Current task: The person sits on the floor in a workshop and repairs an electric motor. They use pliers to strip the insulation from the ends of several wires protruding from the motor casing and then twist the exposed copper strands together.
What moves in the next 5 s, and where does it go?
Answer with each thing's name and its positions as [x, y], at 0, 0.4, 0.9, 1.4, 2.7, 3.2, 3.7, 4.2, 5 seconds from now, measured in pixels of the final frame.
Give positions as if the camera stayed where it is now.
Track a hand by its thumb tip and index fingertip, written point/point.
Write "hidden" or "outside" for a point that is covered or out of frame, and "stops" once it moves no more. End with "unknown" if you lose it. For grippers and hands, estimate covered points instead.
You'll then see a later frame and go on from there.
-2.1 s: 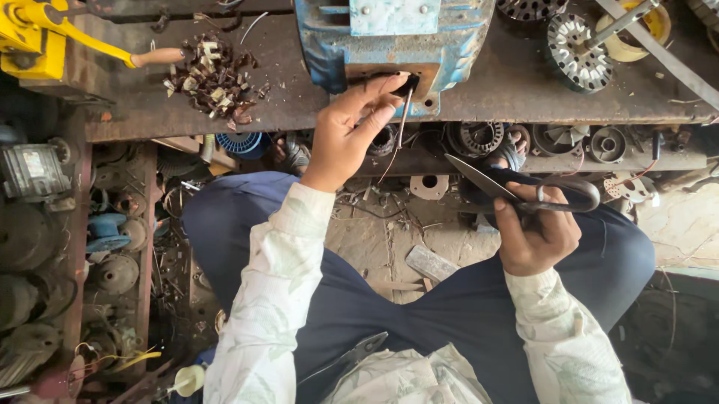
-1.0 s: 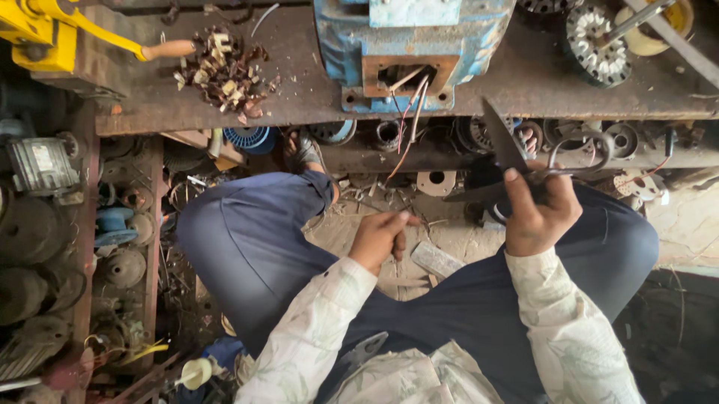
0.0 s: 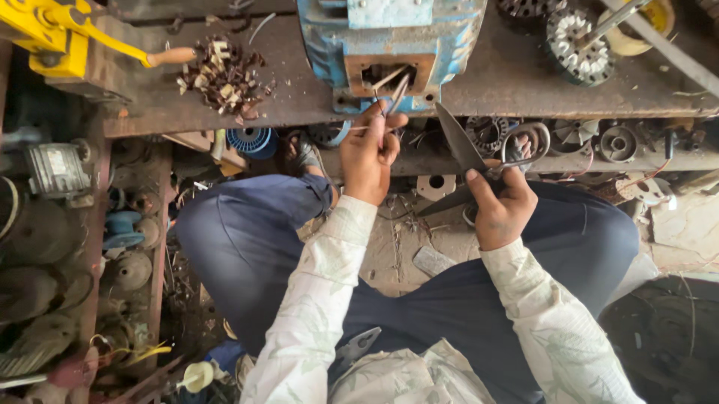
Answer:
large metal scissors: [485, 176] [484, 177] [476, 179] [476, 189] [466, 185] [464, 184] [451, 164] [438, 169] [430, 198]
steel pliers: [354, 346] [354, 346] [346, 353] [336, 345] [371, 230] [367, 228] [382, 242] [382, 239] [376, 244]
long sleeved copper lead wire: [392, 105] [394, 123] [394, 123] [394, 123] [400, 129] [400, 129] [409, 131] [407, 133] [400, 132]
left hand: [379, 121]/[387, 109] [396, 189]/[399, 162] [327, 386]/[318, 373] [331, 386]/[341, 361] [379, 257]/[382, 258] [379, 251]/[368, 257] [394, 273]/[394, 267] [392, 273]/[393, 267] [386, 273]/[388, 265]
right hand: [472, 175]/[482, 169] [474, 174]/[480, 168] [467, 179]/[474, 173] [468, 181]/[475, 176] [459, 185]/[467, 177] [460, 184]/[468, 176] [452, 170]/[453, 164] [440, 173]/[441, 166] [423, 198]/[422, 197]

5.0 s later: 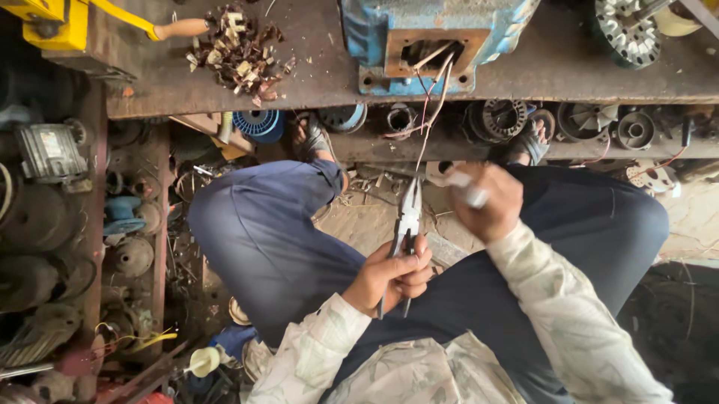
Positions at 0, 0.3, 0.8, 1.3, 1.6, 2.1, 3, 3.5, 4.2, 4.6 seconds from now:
large metal scissors: [463, 182] [478, 146] [523, 179] [556, 176] [555, 176] [558, 177] [550, 172] [465, 191] [451, 176] [484, 155]
steel pliers: [407, 230] [408, 235] [405, 237] [405, 225] [401, 209] [392, 201] [362, 194] [429, 228] [405, 208] [400, 202]
left hand: [416, 260]/[417, 252] [413, 272]/[418, 267] [424, 272]/[430, 225] [404, 254]/[385, 201] [400, 242]/[378, 191] [373, 212]/[373, 178] [363, 221]/[365, 189] [423, 275]/[435, 234] [411, 230]/[399, 206] [396, 225]/[387, 202]
right hand: [454, 181]/[455, 181] [473, 158]/[479, 149] [520, 174]/[521, 164] [551, 168]/[551, 163] [551, 166]/[550, 162] [555, 165]/[553, 163] [541, 166]/[548, 156] [470, 189]/[475, 176] [477, 184]/[472, 169] [479, 166]/[480, 154]

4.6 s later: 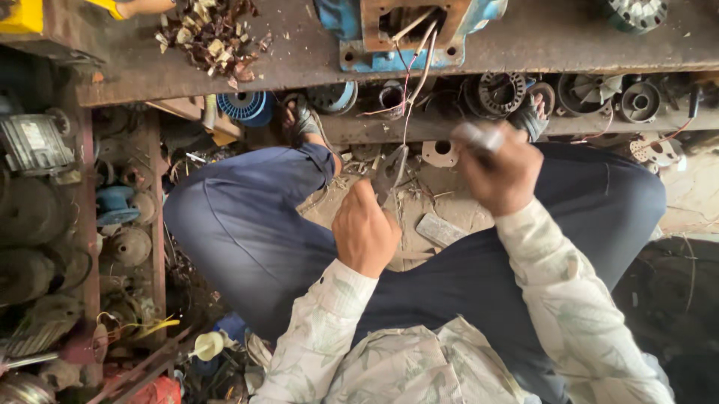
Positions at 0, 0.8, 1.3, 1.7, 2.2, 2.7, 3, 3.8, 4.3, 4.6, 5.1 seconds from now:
large metal scissors: [466, 134] [445, 172] [470, 129] [454, 152] [480, 159] [547, 118] [544, 117] [477, 92] [476, 89] [498, 56] [517, 134]
steel pliers: [382, 186] [405, 206] [409, 213] [401, 209] [407, 205] [395, 200] [395, 202] [393, 196] [391, 199] [410, 205] [399, 188]
long sleeved copper lead wire: [418, 88] [416, 88] [420, 85] [414, 82] [420, 78] [411, 79] [410, 80] [397, 72] [395, 75] [414, 79] [435, 78]
left hand: [379, 210]/[368, 187] [416, 239]/[412, 218] [412, 241]/[411, 227] [409, 239]/[406, 226] [431, 233]/[415, 220] [423, 227]/[405, 215] [414, 228]/[399, 217] [418, 230]/[403, 220] [410, 223]/[395, 213] [429, 236]/[413, 224] [388, 200]/[381, 194]
right hand: [462, 146]/[461, 132] [438, 164]/[443, 160] [462, 134]/[458, 120] [452, 154]/[453, 151] [456, 156]/[457, 148] [519, 121]/[535, 104] [513, 116]/[525, 111] [508, 88]/[495, 77] [506, 79]/[497, 63] [531, 47]/[508, 36] [508, 136]/[515, 128]

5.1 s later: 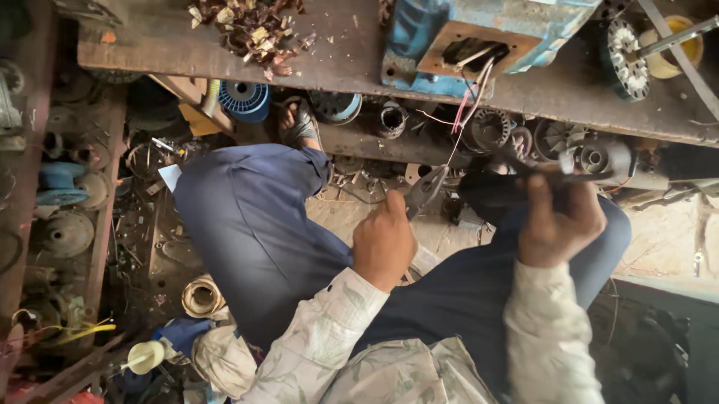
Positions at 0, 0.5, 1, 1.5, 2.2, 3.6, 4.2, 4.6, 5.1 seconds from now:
large metal scissors: [545, 172] [561, 162] [542, 130] [532, 186] [517, 214] [501, 173] [607, 50] [550, 45] [573, 33]
steel pliers: [413, 204] [422, 195] [416, 198] [427, 236] [380, 315] stops
long sleeved copper lead wire: [472, 110] [482, 102] [471, 104] [466, 107] [466, 107] [459, 111] [471, 98] [476, 94] [492, 106]
left hand: [402, 214]/[397, 207] [401, 200]/[398, 201] [399, 206]/[395, 206] [416, 256]/[409, 235] [404, 311]/[391, 270] [436, 166]/[447, 149] [408, 180]/[420, 163] [460, 120]/[466, 115] [495, 133]/[488, 136]
right hand: [536, 172]/[544, 166] [538, 153]/[527, 152] [537, 159]/[527, 161] [519, 191]/[519, 183] [506, 214]/[503, 202] [494, 166]/[502, 163] [598, 48]/[617, 41] outside [540, 137]/[539, 116]

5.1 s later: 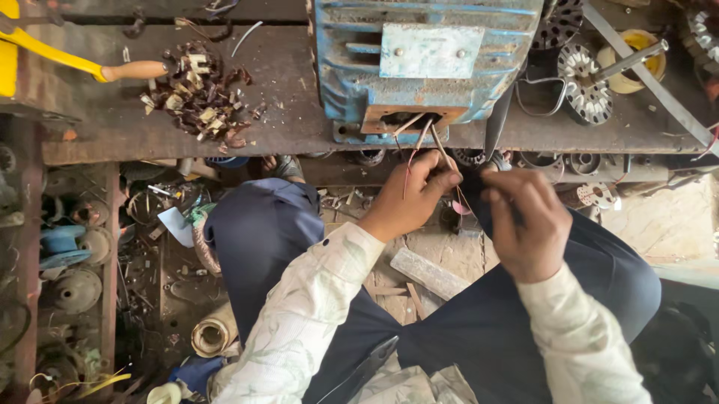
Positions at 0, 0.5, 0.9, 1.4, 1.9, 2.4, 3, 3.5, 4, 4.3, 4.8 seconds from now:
right hand: [496, 188]/[490, 170] [482, 192]/[479, 182] [462, 200]/[476, 189] [465, 191]/[470, 189] [472, 192]/[464, 192] [464, 200]/[469, 198] [461, 198]/[462, 195] [472, 191]/[464, 197] [458, 211]/[472, 199] [475, 209]/[468, 202] [467, 207]/[462, 214]

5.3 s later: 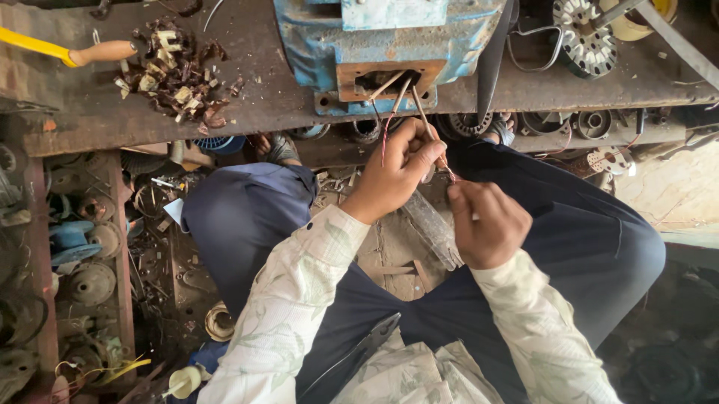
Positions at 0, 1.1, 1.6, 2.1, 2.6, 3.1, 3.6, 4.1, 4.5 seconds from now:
right hand: [454, 182]/[464, 178] [468, 182]/[469, 167] [461, 164]/[461, 163] [454, 162]/[443, 174] [440, 181]/[451, 164] [457, 153]/[462, 150] [446, 163]/[451, 152] [450, 154]/[457, 154] [435, 192]/[456, 171]

